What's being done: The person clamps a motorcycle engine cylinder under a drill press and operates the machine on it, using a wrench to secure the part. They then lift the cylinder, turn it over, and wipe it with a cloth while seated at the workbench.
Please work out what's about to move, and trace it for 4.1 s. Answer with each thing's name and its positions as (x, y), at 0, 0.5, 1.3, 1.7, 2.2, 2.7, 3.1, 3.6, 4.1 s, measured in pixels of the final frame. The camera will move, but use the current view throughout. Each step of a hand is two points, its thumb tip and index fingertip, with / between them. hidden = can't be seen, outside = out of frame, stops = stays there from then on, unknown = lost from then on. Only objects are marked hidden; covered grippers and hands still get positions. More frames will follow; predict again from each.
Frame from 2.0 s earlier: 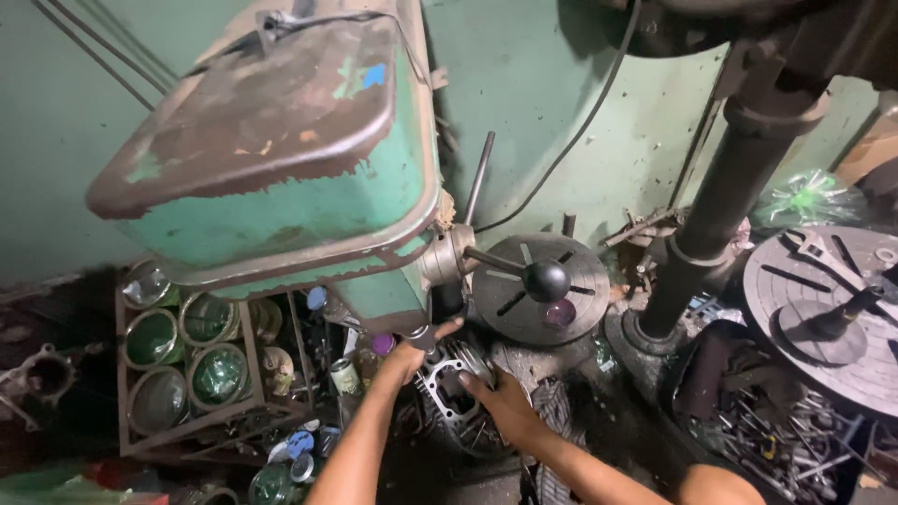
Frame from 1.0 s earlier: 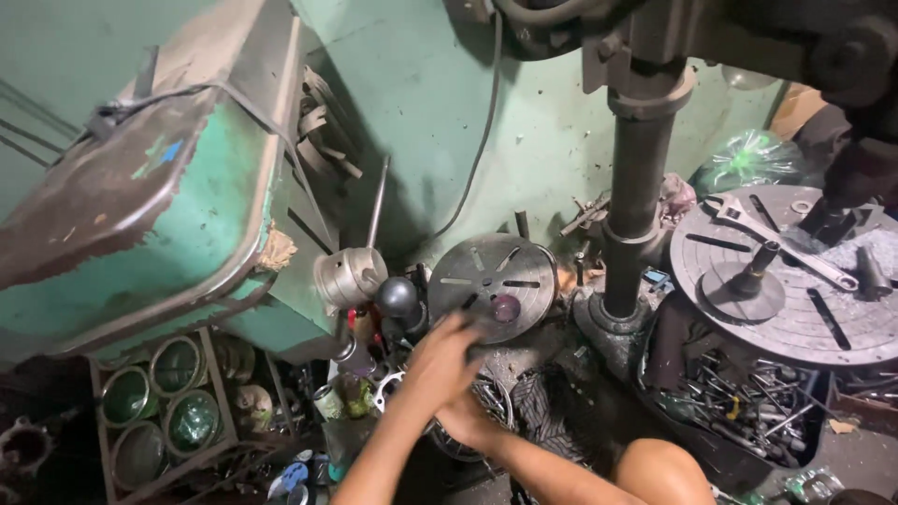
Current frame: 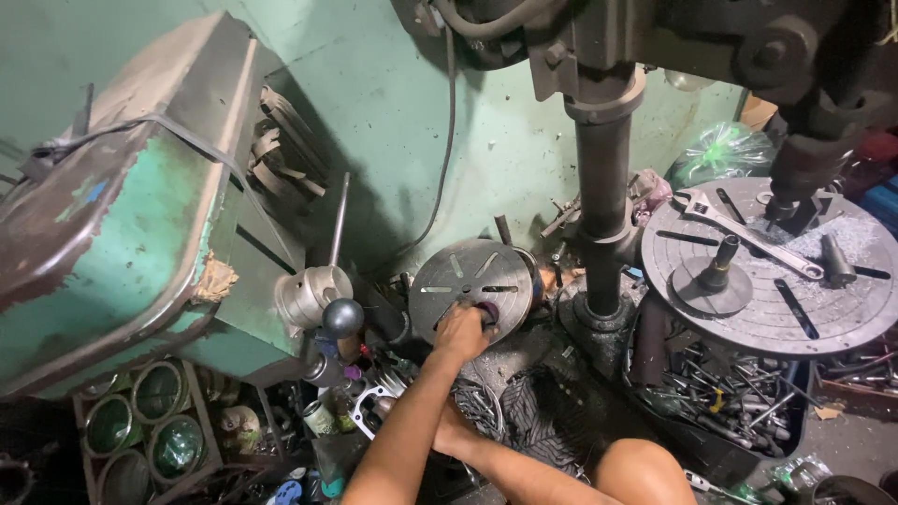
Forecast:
finned motorcycle engine cylinder: (377, 405) (374, 410) (389, 411) (389, 407) (384, 412) (397, 413) stops
left hand: (495, 334)/(489, 320) (492, 341)/(479, 319) (351, 419)/(376, 397) (353, 419)/(378, 408) (358, 344)/(364, 342) (380, 342)/(394, 354) (382, 342)/(396, 356) (384, 345)/(399, 362) (384, 342)/(394, 351)
right hand: (376, 449)/(386, 430) (386, 425)/(394, 417) (390, 399)/(389, 391) (387, 402)/(390, 396) (387, 402)/(385, 399) (396, 402)/(409, 379) (393, 402)/(401, 385) (398, 406)/(419, 381) (394, 404)/(401, 376)

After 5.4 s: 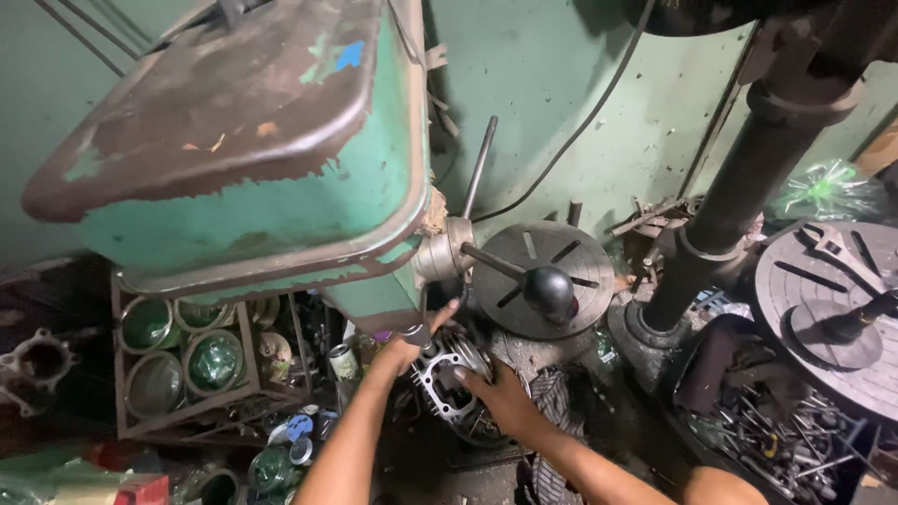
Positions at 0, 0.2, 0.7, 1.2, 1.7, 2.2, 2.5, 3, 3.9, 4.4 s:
left hand: (452, 304)/(450, 319) (451, 304)/(453, 326) (453, 305)/(453, 327) (455, 307)/(452, 326) (456, 308)/(455, 328) (456, 307)/(453, 322) (456, 306)/(454, 325) (455, 305)/(452, 324) (455, 301)/(454, 324) (456, 306)/(439, 303)

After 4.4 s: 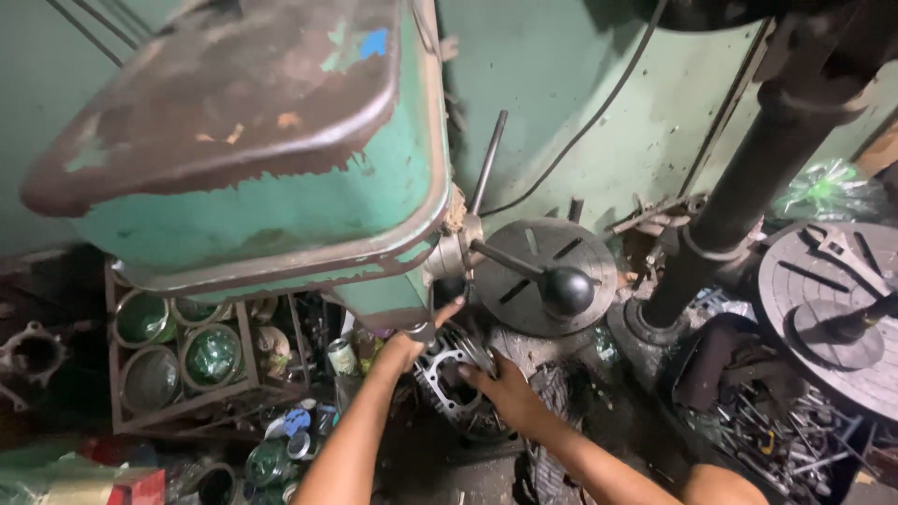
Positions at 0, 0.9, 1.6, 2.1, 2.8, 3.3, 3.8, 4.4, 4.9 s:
left hand: (457, 304)/(439, 300) (462, 306)/(428, 289) (459, 304)/(436, 299) (462, 303)/(432, 281) (454, 300)/(433, 302) (456, 300)/(432, 283) (458, 300)/(425, 276) (455, 297)/(429, 295) (451, 298)/(439, 297)

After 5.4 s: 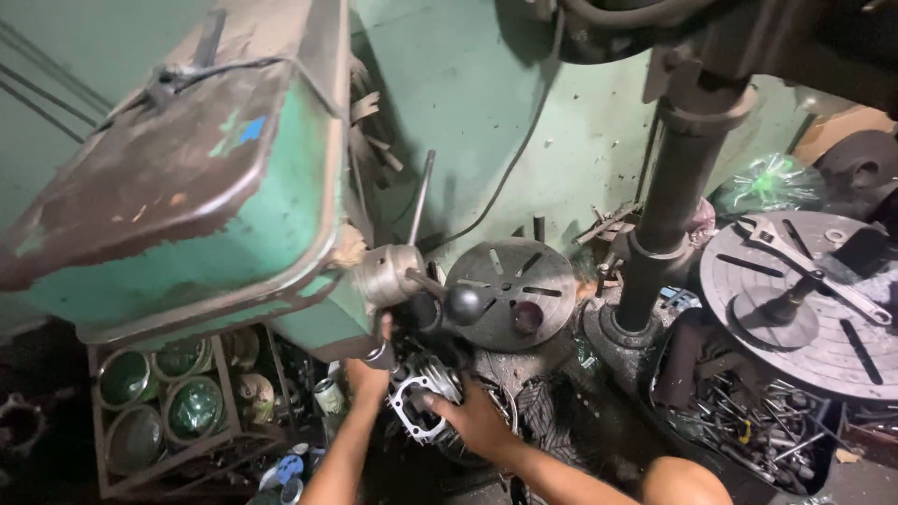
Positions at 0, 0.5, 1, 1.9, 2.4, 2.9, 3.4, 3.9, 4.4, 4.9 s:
finned motorcycle engine cylinder: (424, 401) (403, 400) (412, 393) (414, 401) (423, 399) (426, 398) stops
left hand: (387, 318)/(363, 318) (514, 377)/(513, 346) (539, 336)/(515, 321) (532, 333)/(533, 306) (366, 395)/(391, 383) (384, 398)/(409, 380) (384, 399)/(406, 388) (392, 318)/(390, 313) (422, 322)/(432, 346) (425, 325)/(419, 332)
right hand: (430, 400)/(438, 372) (424, 410)/(423, 400) (411, 460)/(425, 450) (420, 406)/(442, 412) (429, 393)/(440, 374) (433, 392)/(434, 370) (433, 391)/(437, 365) (433, 393)/(439, 359) (435, 392)/(440, 369) (437, 392)/(443, 368)

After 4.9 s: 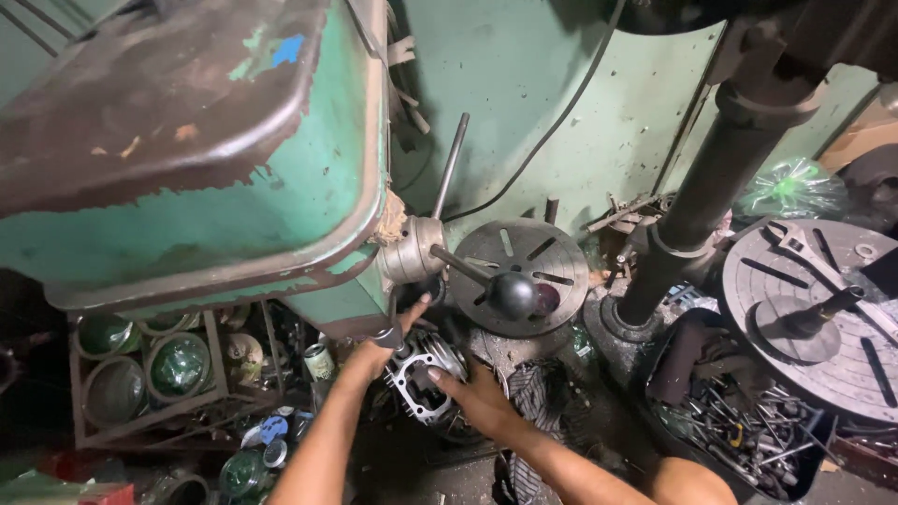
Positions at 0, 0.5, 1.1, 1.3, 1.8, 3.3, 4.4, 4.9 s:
left hand: (425, 302)/(416, 307) (430, 301)/(422, 302) (431, 304)/(420, 303) (434, 307)/(415, 306) (436, 305)/(408, 305) (438, 301)/(427, 307) (438, 306)/(413, 287) (440, 303)/(418, 281)

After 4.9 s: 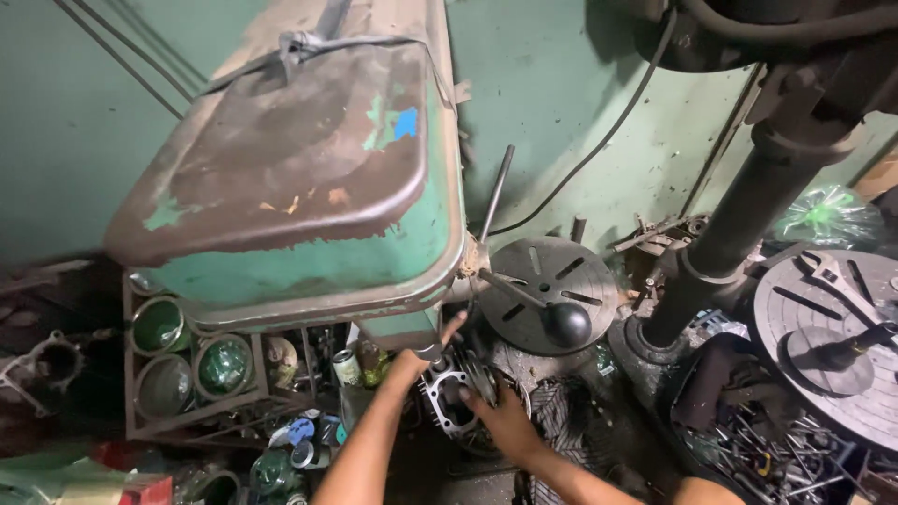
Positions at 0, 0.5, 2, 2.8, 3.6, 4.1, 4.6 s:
finned motorcycle engine cylinder: (457, 396) (458, 395) (458, 395) (459, 388) (455, 387) (456, 375) (456, 385)
dirty gray-brown rag: (536, 370) (536, 370) (536, 370) (586, 394) (541, 438) (483, 429) (499, 395)
steel ring wrench: hidden hidden hidden (615, 489) (609, 471) hidden hidden
left hand: (465, 316)/(444, 294) (467, 321)/(437, 295) (334, 307)/(354, 308) (422, 363)/(452, 369) (419, 363)/(445, 363) (420, 370)/(448, 370) (425, 373)/(451, 368)
right hand: (466, 393)/(473, 373) (467, 390)/(474, 367) (468, 395)/(462, 386) (598, 376)/(580, 383) (583, 425)/(548, 428) (499, 439)/(468, 425) (495, 382)/(479, 392)

